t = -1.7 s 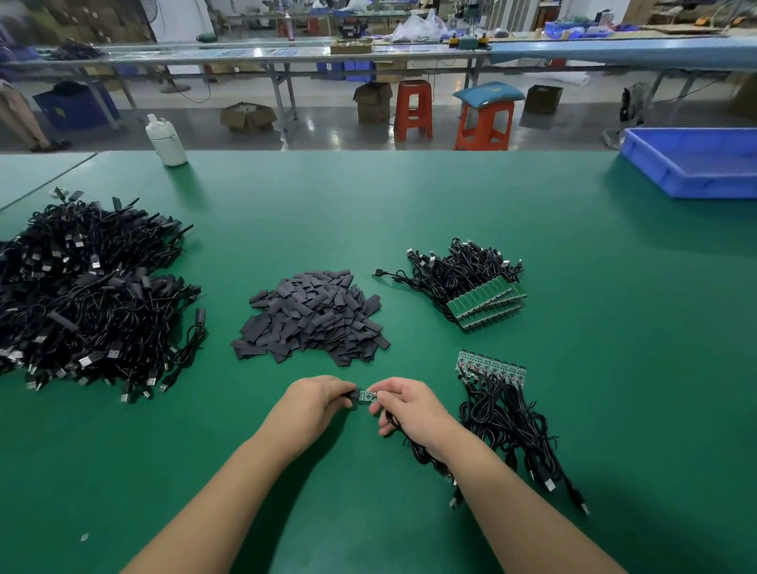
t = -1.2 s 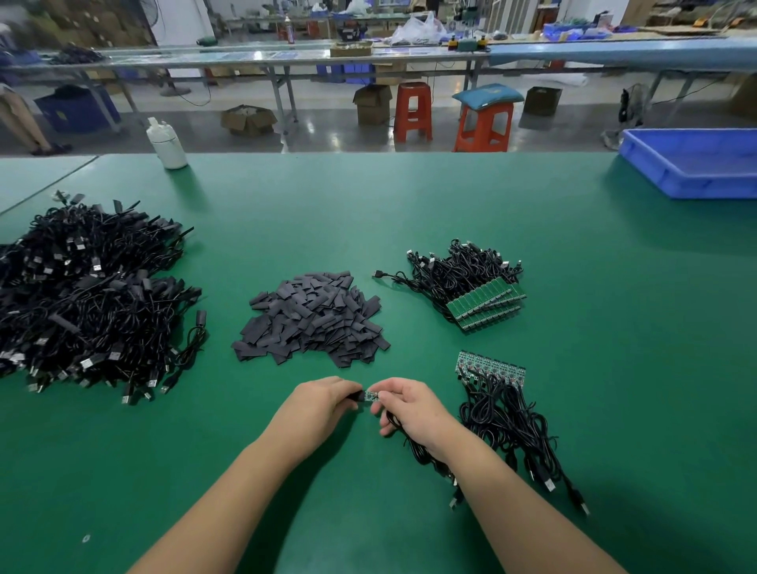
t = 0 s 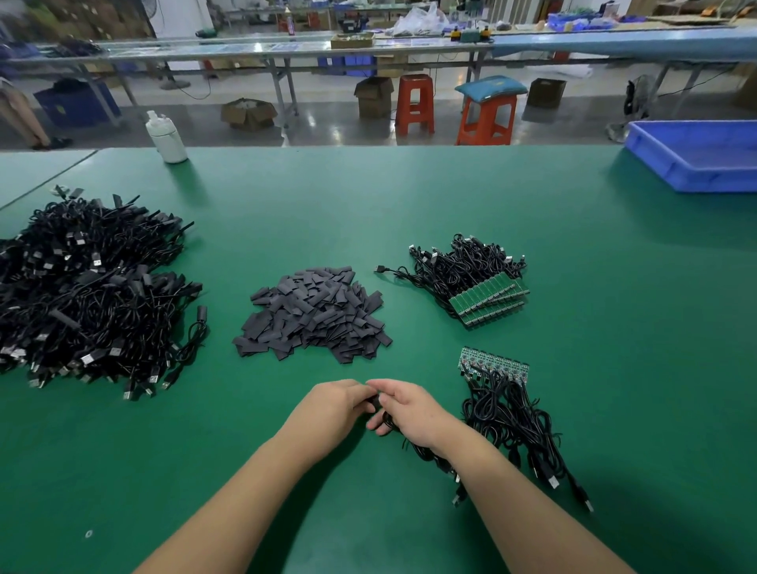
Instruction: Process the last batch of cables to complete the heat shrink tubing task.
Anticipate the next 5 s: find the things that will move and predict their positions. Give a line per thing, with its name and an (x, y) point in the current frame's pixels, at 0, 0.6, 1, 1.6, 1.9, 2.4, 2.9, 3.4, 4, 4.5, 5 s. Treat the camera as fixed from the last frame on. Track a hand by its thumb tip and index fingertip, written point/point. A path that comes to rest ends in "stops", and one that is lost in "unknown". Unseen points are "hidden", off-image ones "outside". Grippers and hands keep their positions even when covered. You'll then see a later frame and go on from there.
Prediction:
bunch of black USB cables on a circuit board strip: (510, 418) (510, 418) (510, 418) (510, 418) (510, 418) (488, 428) (491, 425) (489, 423) (509, 423) (519, 412) (519, 412)
coiled black USB cable: (422, 450) (420, 449) (390, 418) (232, 340) (197, 329) (190, 347) hidden hidden hidden hidden hidden
coiled black USB cable: hidden hidden hidden hidden hidden hidden hidden hidden (435, 399) (415, 410) (409, 431)
black heat shrink sleeve: (373, 401) (371, 387) (395, 349) (244, 290) hidden hidden hidden hidden hidden hidden hidden
left hand: (368, 400)/(379, 391) (366, 389)/(366, 348) (388, 393)/(384, 376) (238, 330)/(231, 325) (196, 339)/(184, 324) (408, 378)/(414, 361) (428, 367)/(427, 357) (452, 360)/(447, 370) (414, 341)/(417, 351) (391, 342)/(394, 351) (381, 348)/(385, 356)
right hand: (381, 395)/(368, 381) (380, 395)/(359, 390) (391, 368)/(382, 354) (382, 405)/(391, 364) (381, 408)/(391, 366) (422, 373)/(409, 370) (460, 355)/(457, 358) (453, 342)/(452, 351) (483, 334)/(479, 343) (442, 336)/(438, 331) (384, 367)/(374, 366)

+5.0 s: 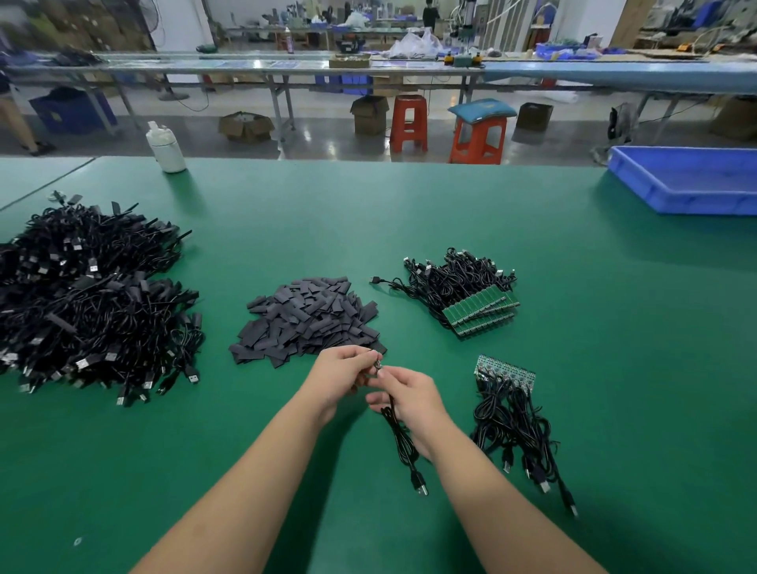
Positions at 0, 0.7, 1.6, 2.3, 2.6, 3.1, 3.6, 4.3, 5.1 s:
coiled black USB cable: (402, 438) (393, 448) (407, 459) (413, 458) (413, 460) (415, 461) (413, 462) (411, 462) (409, 456)
black heat shrink sleeve: hidden hidden (331, 393) (352, 396) (352, 398) (356, 399) (364, 402) (372, 403) (373, 387)
left hand: (377, 356)/(380, 364) (260, 348)/(264, 340) (326, 395)/(327, 390) (344, 396)/(352, 392) (347, 399)/(354, 392) (350, 399)/(353, 395) (363, 399)/(369, 394) (372, 399)/(377, 389) (366, 387)/(369, 355)
right hand: (379, 375)/(369, 373) (375, 392)/(372, 380) (380, 398)/(370, 389) (378, 400)/(367, 393) (378, 402)/(366, 396) (377, 403)/(365, 398) (377, 405)/(368, 397) (383, 403)/(371, 390) (385, 394)/(376, 374)

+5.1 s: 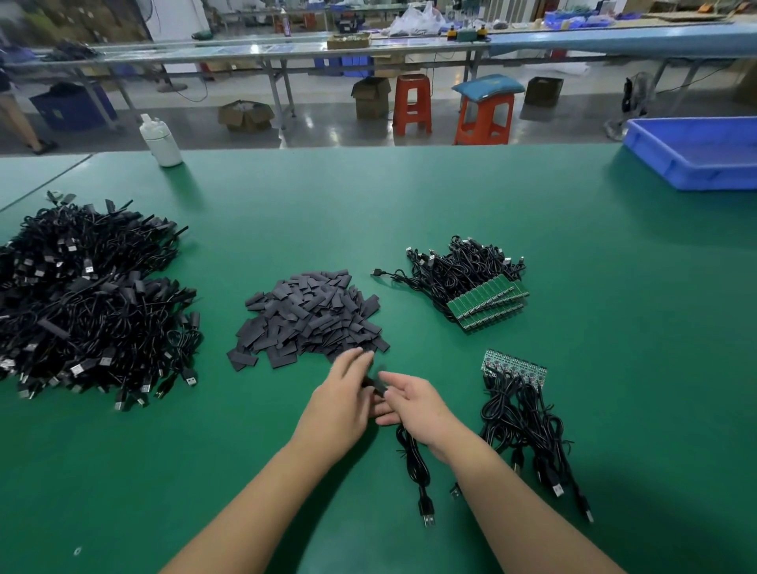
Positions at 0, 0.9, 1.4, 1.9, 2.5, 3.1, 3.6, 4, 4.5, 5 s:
bunch of black USB cables on a circuit board strip: (520, 417) (521, 424) (491, 429) (493, 428) (516, 417) stops
coiled black USB cable: (414, 457) (182, 341) hidden hidden hidden hidden hidden hidden hidden hidden
coiled black USB cable: hidden hidden hidden hidden (444, 381) (410, 426) (425, 439) (429, 442) (427, 443) (427, 450)
black heat shrink sleeve: hidden hidden hidden hidden hidden hidden hidden hidden (348, 385) (374, 391)
left hand: (367, 387)/(371, 353) (171, 340)/(153, 340) (458, 369)/(445, 343) (455, 352)/(455, 364) (423, 338)/(429, 338) (279, 358)/(306, 341) (252, 363)/(250, 362) (323, 362)/(333, 363) (350, 388)/(349, 376) (375, 394)/(378, 383)
right hand: (388, 393)/(378, 372) (498, 364)/(505, 351) (464, 355)/(460, 356) (464, 347)/(459, 354) (452, 321)/(428, 334) (398, 380)/(397, 368) (404, 388)/(398, 385) (402, 389)/(396, 384) (401, 389)/(393, 382) (398, 395)/(388, 390)

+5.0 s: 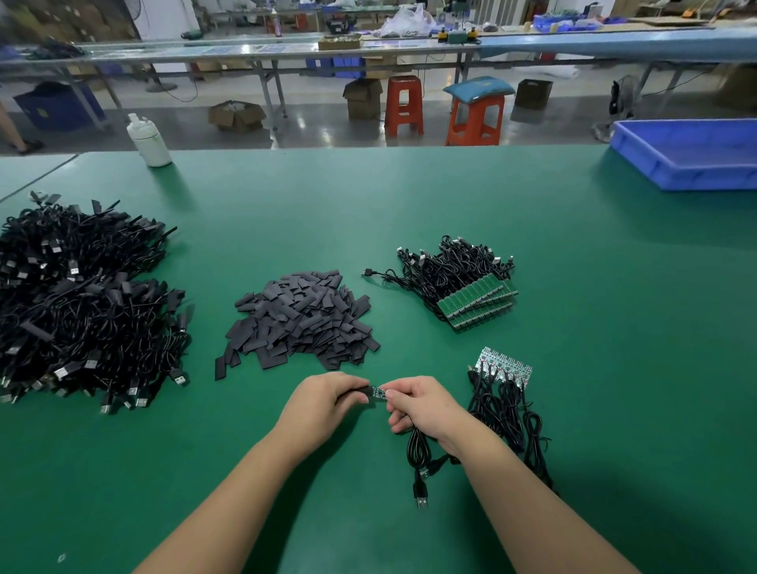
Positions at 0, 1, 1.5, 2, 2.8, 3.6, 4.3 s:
black heat shrink sleeve: (364, 391) (378, 397) (377, 401) (375, 404) (377, 406) (375, 401) (377, 399)
left hand: (365, 394)/(369, 383) (374, 397)/(384, 389) (375, 397)/(384, 391) (375, 400)/(381, 391) (377, 402)/(377, 397) stops
right hand: (388, 395)/(378, 389) (392, 400)/(375, 388) (387, 399)/(382, 377) (390, 402)/(380, 387) (386, 402)/(377, 387) (384, 397)/(376, 407) (385, 401)/(374, 402)

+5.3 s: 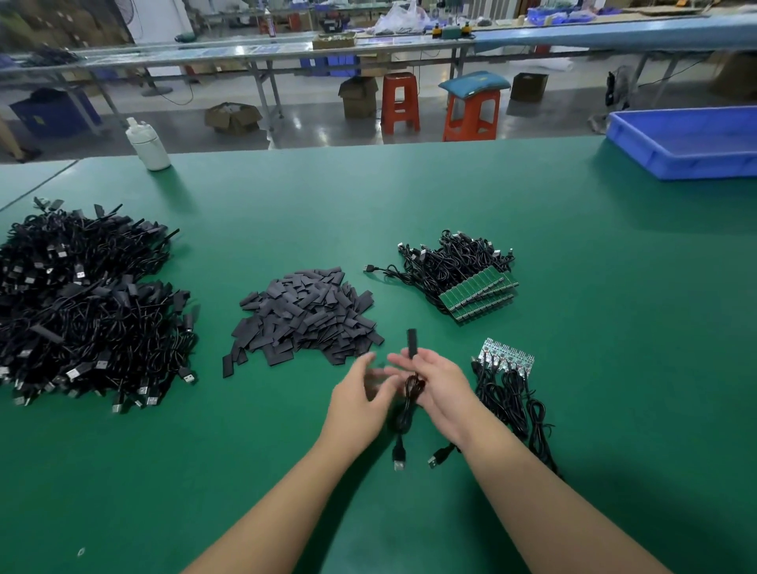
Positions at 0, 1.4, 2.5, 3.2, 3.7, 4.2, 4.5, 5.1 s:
bunch of black USB cables on a circuit board strip: (510, 400) (468, 412) (487, 423) (498, 395) stops
coiled black USB cable: (407, 402) (187, 359) hidden hidden hidden hidden hidden hidden
black heat shrink sleeve: (228, 366) (228, 366) (228, 366) (228, 366) (224, 364) (227, 357) (251, 358) (348, 384)
left hand: (395, 379)/(380, 353) (442, 356)/(432, 338) (435, 349)/(435, 365) (340, 348)/(340, 337) (227, 374)/(216, 360) (232, 367)/(225, 354) (259, 365)/(257, 367) (347, 398)/(344, 390)
right hand: (409, 358)/(396, 355) (440, 340)/(438, 341) (459, 338)/(456, 343) (377, 360)/(365, 364) (408, 369)/(393, 368) (408, 372)/(392, 367) (406, 373)/(389, 378) (400, 382)/(390, 378)

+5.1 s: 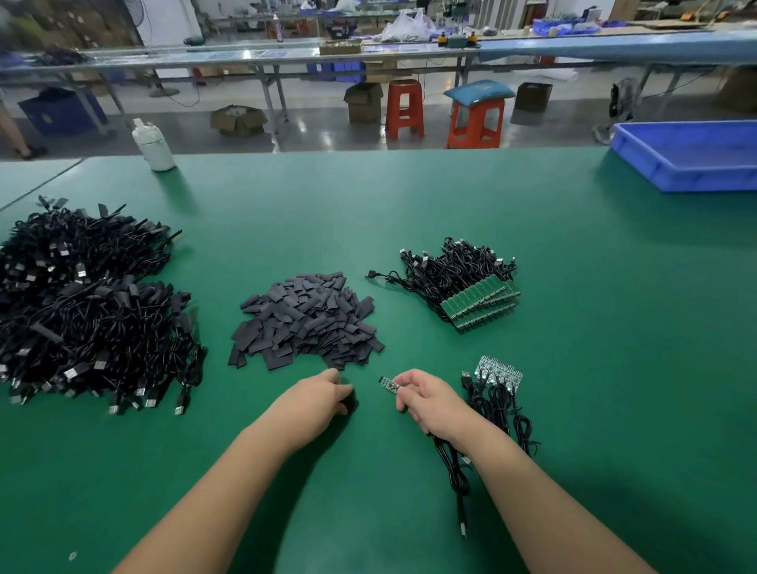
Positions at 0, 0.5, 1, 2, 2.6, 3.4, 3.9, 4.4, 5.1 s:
coiled black USB cable: (451, 459) (452, 461) (451, 461) (453, 464) (454, 464) (451, 462) (451, 460) (452, 463) (395, 394)
black heat shrink sleeve: (347, 391) (370, 389) (372, 391) (385, 392) (389, 396) (391, 393) (385, 396) (395, 360) (408, 308)
left hand: (345, 404)/(343, 396) (368, 394)/(371, 390) (369, 393)/(373, 386) (382, 392)/(388, 381) (385, 398)/(394, 390) (388, 394)/(393, 387) (382, 398)/(387, 391) (377, 403)/(383, 391) (399, 394)/(403, 399)
right hand: (400, 390)/(390, 385) (400, 388)/(387, 391) (400, 389)/(386, 390) (397, 391)/(383, 381) (397, 394)/(382, 383) (397, 395)/(383, 386) (394, 395)/(388, 399) (397, 396)/(382, 396) (405, 324)/(398, 317)

